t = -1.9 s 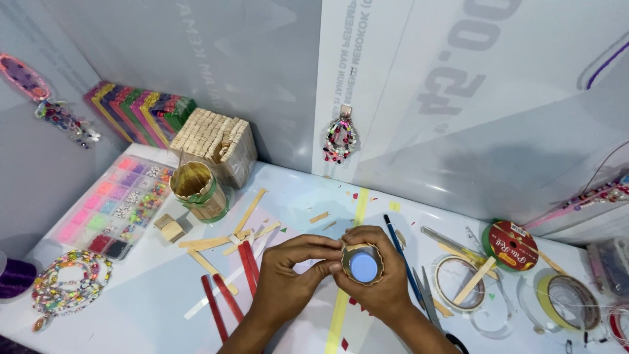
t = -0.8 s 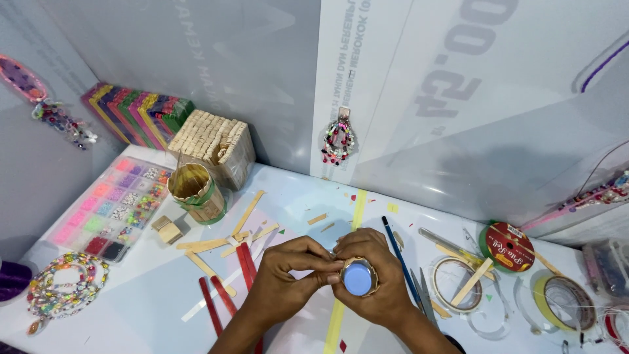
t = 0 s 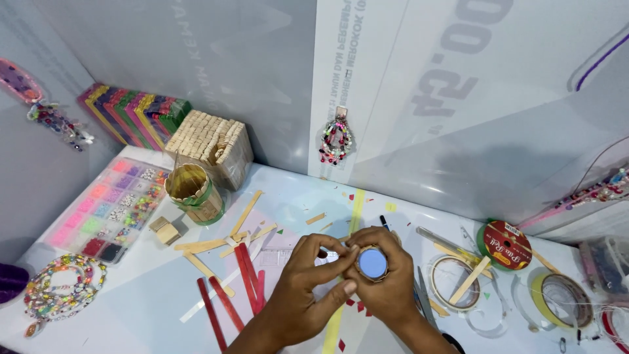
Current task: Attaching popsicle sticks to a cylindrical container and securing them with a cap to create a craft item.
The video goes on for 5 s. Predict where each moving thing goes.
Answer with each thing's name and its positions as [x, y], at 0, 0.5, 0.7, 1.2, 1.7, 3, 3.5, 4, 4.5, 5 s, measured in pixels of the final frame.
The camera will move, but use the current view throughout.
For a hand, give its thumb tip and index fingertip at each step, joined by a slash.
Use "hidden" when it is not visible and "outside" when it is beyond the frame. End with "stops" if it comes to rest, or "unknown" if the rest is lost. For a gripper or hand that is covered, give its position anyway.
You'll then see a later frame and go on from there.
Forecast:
popsicle-stick-covered bottle with blue cap: [370, 267] [361, 280] [358, 281] [360, 284] [353, 289] [336, 289] [318, 279] [323, 283] [315, 286] [315, 278]
left hand: [354, 281]/[358, 249] [366, 305]/[326, 219] [366, 307]/[322, 219] [370, 305]/[329, 220] [361, 304]/[337, 227] [358, 288]/[356, 273] [346, 288]/[340, 265] [352, 293]/[355, 255] [329, 271]/[327, 263] [319, 264]/[313, 256]
right hand: [348, 255]/[353, 250] [332, 273]/[341, 266] [330, 279]/[330, 260] [333, 272]/[342, 275] [327, 281]/[333, 279] [301, 315]/[328, 227] [342, 271]/[335, 259] [337, 280]/[337, 272] [332, 273]/[313, 252] [311, 307]/[320, 259]

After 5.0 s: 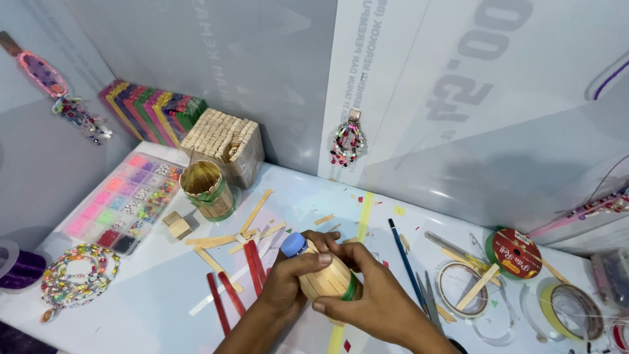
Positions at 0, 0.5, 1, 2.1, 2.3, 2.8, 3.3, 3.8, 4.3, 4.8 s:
popsicle-stick-covered bottle with blue cap: [322, 275] [326, 284] [325, 301] [329, 304] [329, 303] [328, 300] [329, 300] stops
left hand: [327, 262]/[321, 254] [346, 285]/[340, 276] [331, 303]/[344, 290] [354, 313]/[339, 299] [354, 313]/[336, 300] [355, 310]/[342, 298] [354, 310]/[347, 295] [355, 315]/[341, 303] [356, 312]/[341, 298] [353, 310]/[347, 301]
right hand: [318, 303]/[328, 258] [309, 316]/[309, 262] [326, 334]/[323, 269] [345, 285]/[345, 284] [347, 287]/[345, 282] [346, 288]/[343, 286] [350, 290]/[338, 283] [351, 290]/[348, 289] [349, 290]/[342, 287] [345, 287]/[343, 287]

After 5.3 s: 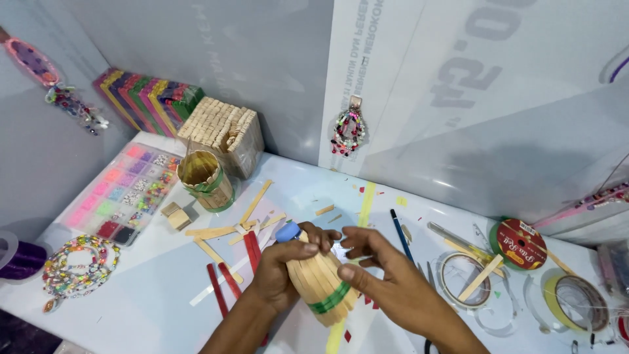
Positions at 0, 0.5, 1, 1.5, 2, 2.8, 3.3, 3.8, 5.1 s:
popsicle-stick-covered bottle with blue cap: [316, 275] [326, 265] [329, 267] [302, 250] [330, 268] [323, 275] [328, 285] [330, 289] [309, 257]
left hand: [313, 252]/[312, 248] [329, 237]/[326, 239] [332, 238]/[329, 248] [292, 213]/[289, 219] [337, 240]/[333, 245] [354, 267]/[335, 273] [372, 283]/[342, 289] [371, 285]/[345, 292] [339, 250]/[323, 259]
right hand: [342, 268]/[341, 233] [311, 301]/[321, 245] [316, 297]/[316, 242] [350, 267]/[358, 221] [324, 302]/[327, 239] [323, 296]/[318, 254] [320, 276]/[315, 255] [321, 278]/[316, 250] [441, 255]/[439, 211]

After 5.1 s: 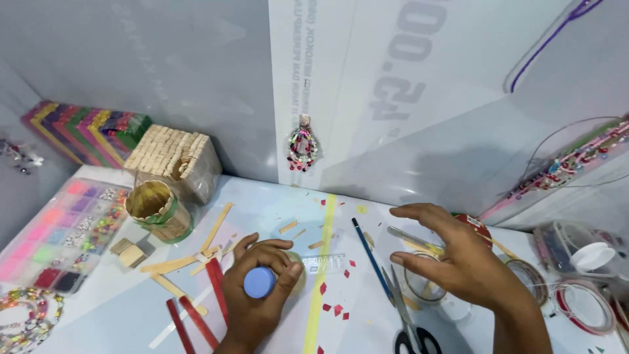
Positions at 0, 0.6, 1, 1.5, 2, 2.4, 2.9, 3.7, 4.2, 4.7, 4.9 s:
popsicle-stick-covered bottle with blue cap: [270, 275] [294, 289] [310, 288] [267, 288] [273, 282] [281, 284] [267, 292] [251, 288] [255, 288] [278, 282] [290, 285]
left hand: [300, 264]/[285, 275] [312, 272]/[301, 279] [341, 286]/[325, 293] [303, 272]/[282, 284] [305, 279]/[289, 290] [251, 242]/[267, 229] [234, 256]/[240, 266] [210, 255]/[220, 262] [216, 258]/[225, 263] [269, 250]/[275, 252] [312, 268]/[301, 268]
right hand: [397, 257]/[392, 215] [297, 317]/[288, 285] [308, 299]/[293, 273] [313, 308]/[311, 240] [309, 314]/[306, 240] [310, 339]/[301, 240] [312, 350]/[299, 250] [328, 337]/[316, 239] [328, 337]/[316, 243] [318, 316]/[311, 247] [318, 308]/[315, 243]

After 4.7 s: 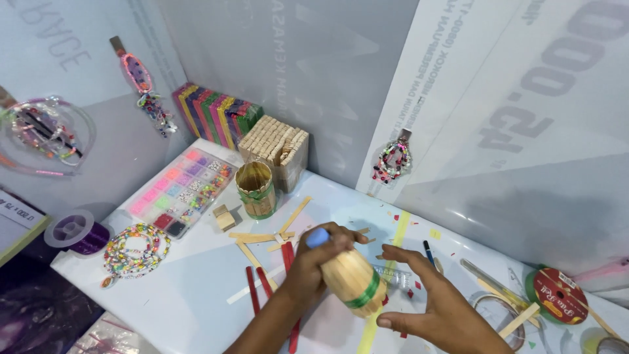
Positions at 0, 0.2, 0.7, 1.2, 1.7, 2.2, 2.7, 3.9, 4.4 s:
popsicle-stick-covered bottle with blue cap: [349, 275] [357, 282] [375, 292] [374, 290] [334, 265] [290, 255] [317, 254] [373, 281] [373, 280]
thin white string: hidden hidden hidden hidden hidden hidden hidden [423, 298] [401, 276]
left hand: [347, 244]/[350, 247] [381, 272]/[370, 269] [395, 308]/[391, 296] [389, 288]/[376, 288] [363, 251]/[356, 258] [289, 224]/[288, 233] [321, 227]/[317, 233] [407, 282]/[391, 284] [409, 279]/[390, 282]
right hand: [377, 319]/[379, 253] [377, 312]/[385, 250] [387, 309]/[386, 269] [376, 304]/[375, 274] [445, 268]/[447, 249] [461, 257]/[453, 259] [467, 289]/[468, 291] [427, 296]/[426, 299] [408, 272]/[397, 276]

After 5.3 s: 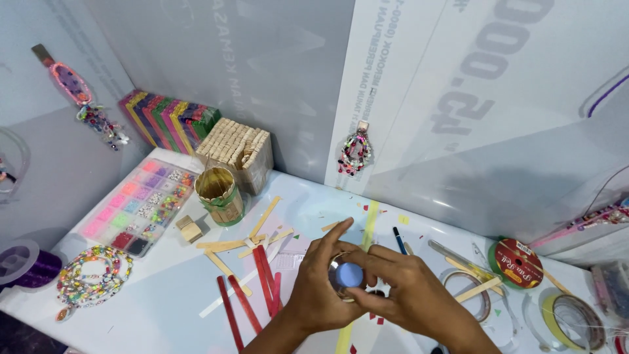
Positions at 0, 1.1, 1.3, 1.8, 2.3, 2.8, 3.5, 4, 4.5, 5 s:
popsicle-stick-covered bottle with blue cap: [344, 278] [344, 275] [347, 276] [351, 276] [350, 278] [350, 280] [351, 281] [346, 271] [344, 263] [356, 276]
thin white string: [340, 260] [350, 279] [354, 289] [358, 285] [351, 284] [359, 284] [358, 292] [370, 268] [368, 264] [355, 271]
left hand: [370, 290]/[348, 221] [375, 301]/[352, 219] [373, 311]/[348, 216] [375, 314]/[341, 210] [374, 286]/[344, 212] [375, 302]/[341, 211] [370, 300]/[355, 217] [367, 273]/[344, 209] [368, 277]/[340, 208] [375, 299]/[333, 213]
right hand: [350, 291]/[342, 257] [352, 258]/[334, 254] [351, 254]/[338, 255] [365, 248]/[351, 245] [370, 253]/[357, 248] [378, 255]/[367, 253] [377, 262]/[364, 256] [391, 260]/[377, 256] [389, 267]/[372, 259] [354, 250]/[337, 249]

